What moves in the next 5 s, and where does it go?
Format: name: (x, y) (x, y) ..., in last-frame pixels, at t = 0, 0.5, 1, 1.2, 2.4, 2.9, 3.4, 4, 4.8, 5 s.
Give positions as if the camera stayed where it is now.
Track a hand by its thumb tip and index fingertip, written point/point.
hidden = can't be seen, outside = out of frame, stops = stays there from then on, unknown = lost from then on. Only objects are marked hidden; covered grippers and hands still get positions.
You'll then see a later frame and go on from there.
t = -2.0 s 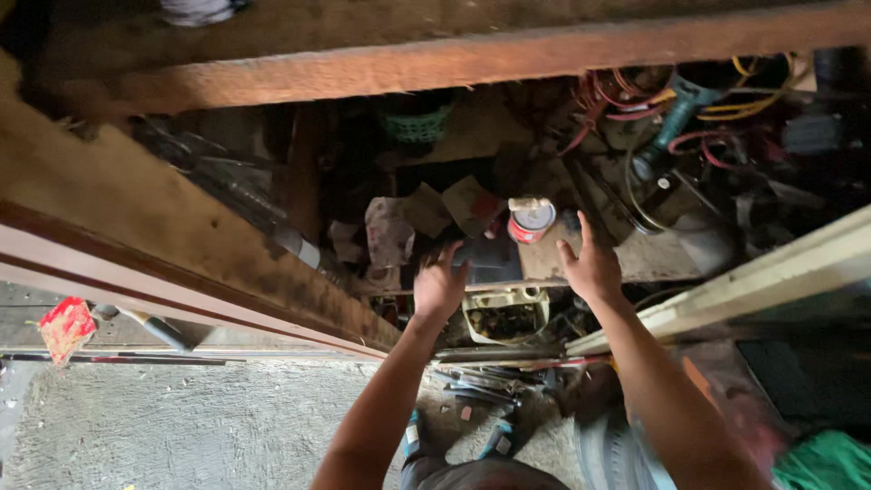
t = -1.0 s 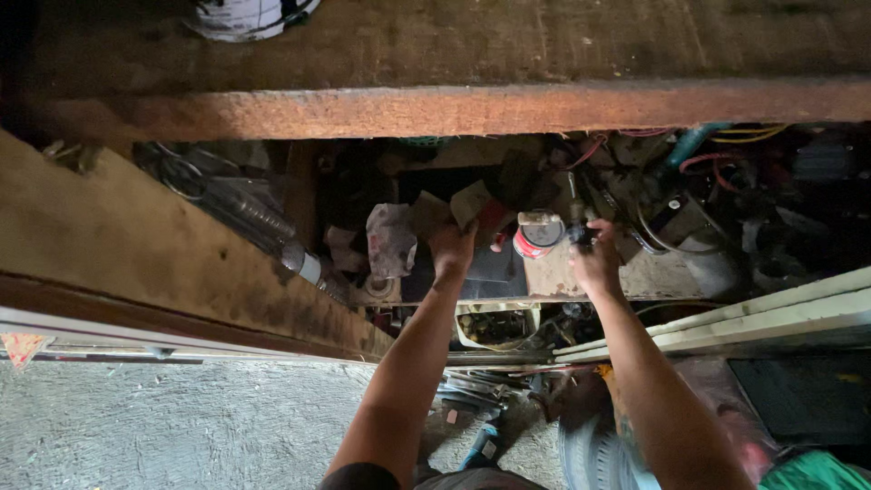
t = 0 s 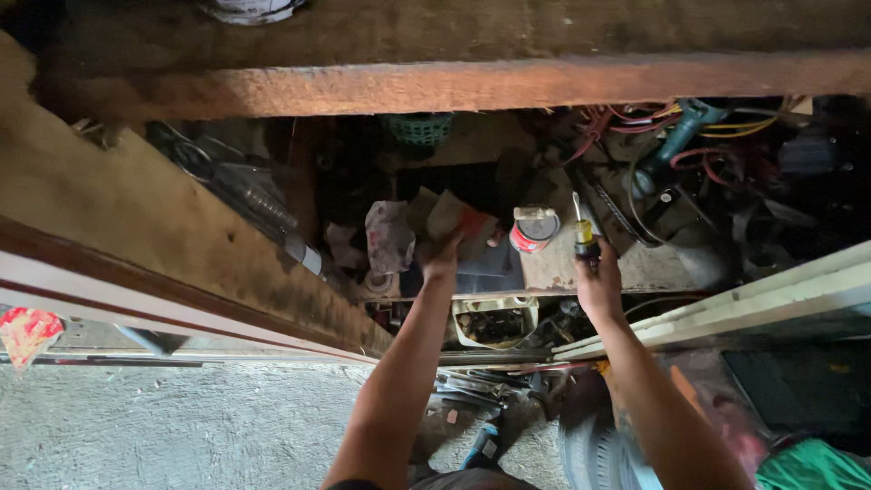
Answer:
yellow and black screwdriver: (584, 234) (573, 332) (491, 436) (433, 482) outside outside outside outside outside outside
metal scraper blade with red patch: (460, 225) (438, 342) (347, 471) outside outside outside outside outside outside outside
left hand: (462, 223)/(442, 214) (435, 349)/(429, 336) (348, 467)/(347, 453) (315, 485)/(313, 471) outside outside outside outside outside outside
right hand: (577, 259)/(592, 240) (561, 346)/(581, 320) (498, 421)/(505, 388) (459, 445)/(461, 411) outside (27, 464)/(29, 436) outside outside outside outside

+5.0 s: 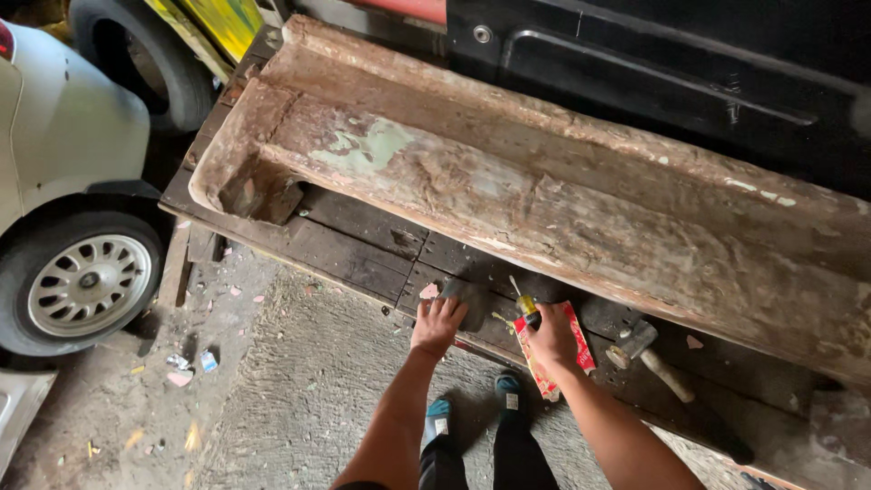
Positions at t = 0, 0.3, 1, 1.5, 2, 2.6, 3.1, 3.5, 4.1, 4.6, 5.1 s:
yellow and black screwdriver: (527, 305) (521, 303) (507, 306) stops
left hand: (454, 322)/(464, 303) (442, 327)/(462, 299) (458, 337)/(455, 301) (515, 381)/(524, 343) outside/(674, 456) outside outside outside outside outside outside
right hand: (527, 327)/(537, 306) (524, 326)/(535, 301) (537, 349)/(559, 315) (621, 453)/(662, 430) outside outside outside outside outside outside outside

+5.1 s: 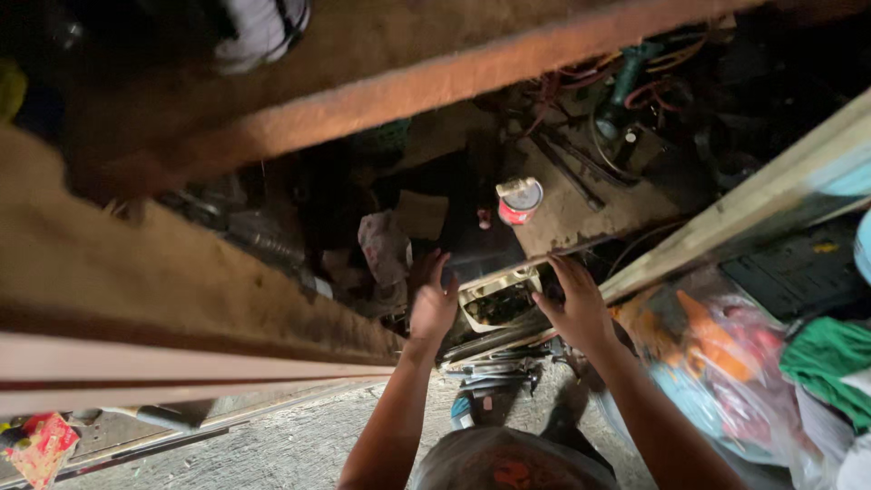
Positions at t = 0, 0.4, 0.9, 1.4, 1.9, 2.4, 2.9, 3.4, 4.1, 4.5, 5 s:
plain grey metal scraper blade: (421, 214) (421, 214) (432, 203) (461, 218) (465, 225) (448, 226) (453, 216) (463, 211) (469, 213) (457, 217) (449, 224)
small red can with tube on lid: (519, 201) (519, 201) (526, 187) (537, 190) (542, 185) (544, 183) (544, 177) (544, 173) (545, 174) (547, 165) (548, 155)
left hand: (455, 277)/(445, 253) (460, 225)/(443, 202) (451, 211)/(449, 215) (441, 218)/(445, 215) (448, 223)/(432, 213) (429, 229)/(426, 213) (488, 219)/(441, 202) (493, 221)/(449, 195) (504, 205)/(469, 181) (523, 187)/(486, 166) (491, 187)/(470, 181)
right hand: (536, 294)/(552, 255) (545, 219)/(566, 165) (542, 191)/(542, 151) (548, 193)/(548, 157) (546, 189)/(550, 153) (546, 191)/(549, 153) (548, 186)/(551, 149) (547, 186)/(549, 149) (542, 194)/(549, 152) (546, 185)/(553, 149) (546, 180)/(552, 144)

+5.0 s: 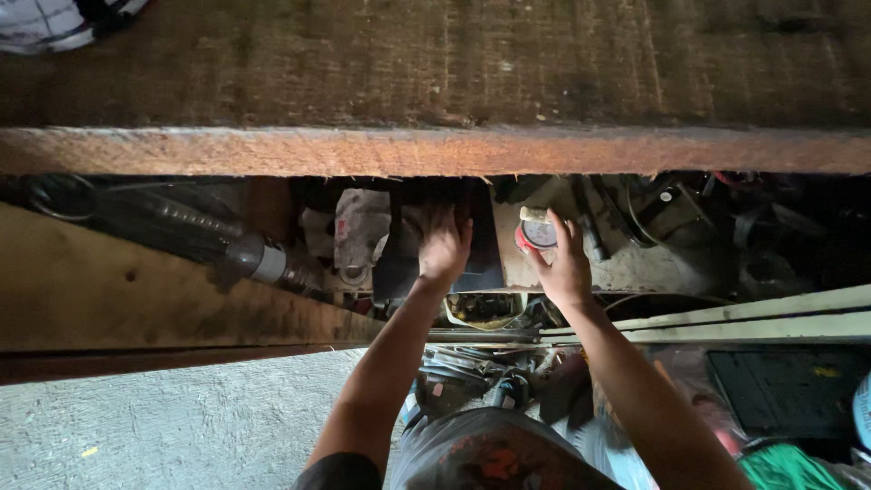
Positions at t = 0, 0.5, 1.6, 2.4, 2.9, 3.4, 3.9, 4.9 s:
plain grey metal scraper blade: (423, 226) (412, 227) hidden (412, 240) (412, 240) hidden hidden hidden
left hand: (470, 223)/(450, 205) (465, 224)/(447, 201) (463, 246)/(443, 219) (466, 240)/(451, 211) (467, 248)/(449, 216) stops
right hand: (529, 249)/(554, 211) (521, 247)/(549, 207) (533, 183)/(541, 176) (603, 210)/(609, 209) (564, 197)/(570, 186) (534, 155)/(532, 168) (577, 176)/(583, 166) (575, 190)/(580, 188)

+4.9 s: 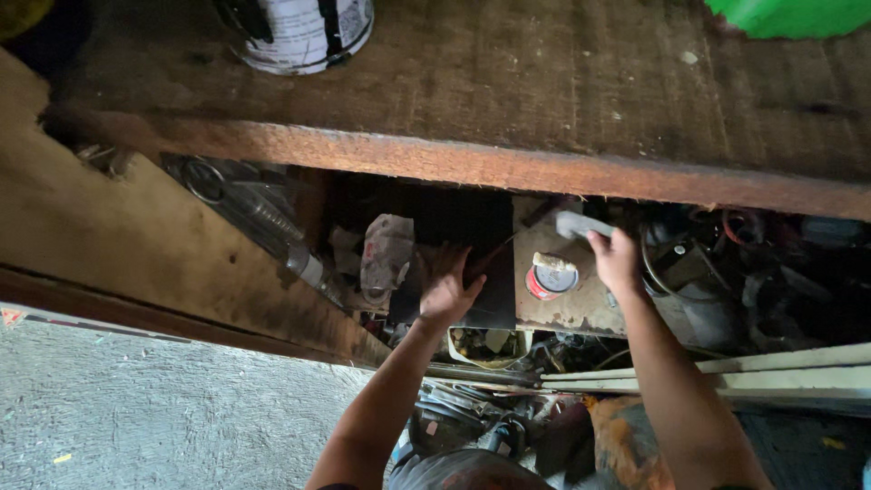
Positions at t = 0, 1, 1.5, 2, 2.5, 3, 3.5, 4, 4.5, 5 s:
plain grey metal scraper blade: hidden hidden hidden hidden hidden (442, 344) (405, 393) (368, 443) outside outside
small red can with tube on lid: (551, 278) (551, 278) (561, 294) (565, 309) (574, 362) (584, 405) (589, 462) outside outside outside
red-handled screwdriver: (493, 253) (495, 257) (502, 260) (503, 268) (497, 295) (512, 329) (508, 354) (447, 419) (355, 442) (209, 483)
dark flat spreader block: (582, 226) (564, 256) (564, 267) (570, 282) (586, 323) (605, 351) (606, 384) (582, 426) (479, 446) (318, 473)
left hand: (483, 279)/(465, 245) (491, 289)/(479, 244) (484, 286)/(490, 259) (484, 296)/(483, 262) (488, 313)/(481, 289) (497, 348)/(491, 321) (476, 376)/(470, 356) (425, 425)/(418, 412) (326, 461)/(318, 458) outside
right hand: (589, 233)/(594, 232) (585, 268)/(583, 254) (541, 299)/(575, 265) (542, 308)/(579, 282) (555, 345)/(591, 324) (566, 367)/(613, 353) (563, 404)/(610, 387) (542, 446)/(586, 428) (460, 483)/(490, 447) outside/(320, 471)

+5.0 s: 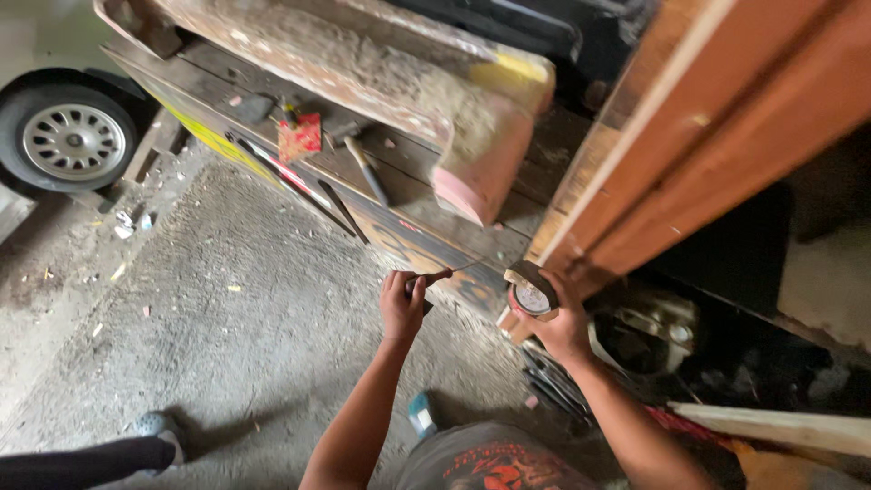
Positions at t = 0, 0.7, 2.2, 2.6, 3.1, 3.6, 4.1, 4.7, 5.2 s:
plain grey metal scraper blade: (421, 305) (278, 239) (120, 87) (83, 63) (110, 56) (131, 50) (148, 45) (168, 60) (169, 61)
small red can with tube on lid: (532, 298) (376, 208) (191, 48) (158, 27) (176, 31) (188, 47) (200, 62) (205, 72) (208, 74)
red-handled screwdriver: (442, 275) (282, 204) (113, 54) (78, 32) (108, 23) (157, 37) (185, 50) (207, 65) (202, 72)
dark flat spreader block: (535, 278) (365, 185) (171, 23) (138, 2) (160, 8) (178, 25) (195, 43) (201, 53) (202, 56)
left hand: (421, 279)/(415, 279) (271, 216)/(264, 214) (112, 65)/(104, 66) (75, 42)/(71, 44) (103, 28)/(102, 29) (148, 38)/(151, 36) (172, 49)/(182, 46) (190, 67)/(197, 51) (191, 76)/(199, 60)
right hand: (519, 310)/(539, 275) (356, 217)/(369, 181) (172, 54)/(172, 16) (136, 30)/outside (154, 34)/(162, 3) (168, 41)/(181, 21) (183, 54)/(197, 38) (187, 69)/(200, 48) (191, 70)/(203, 51)

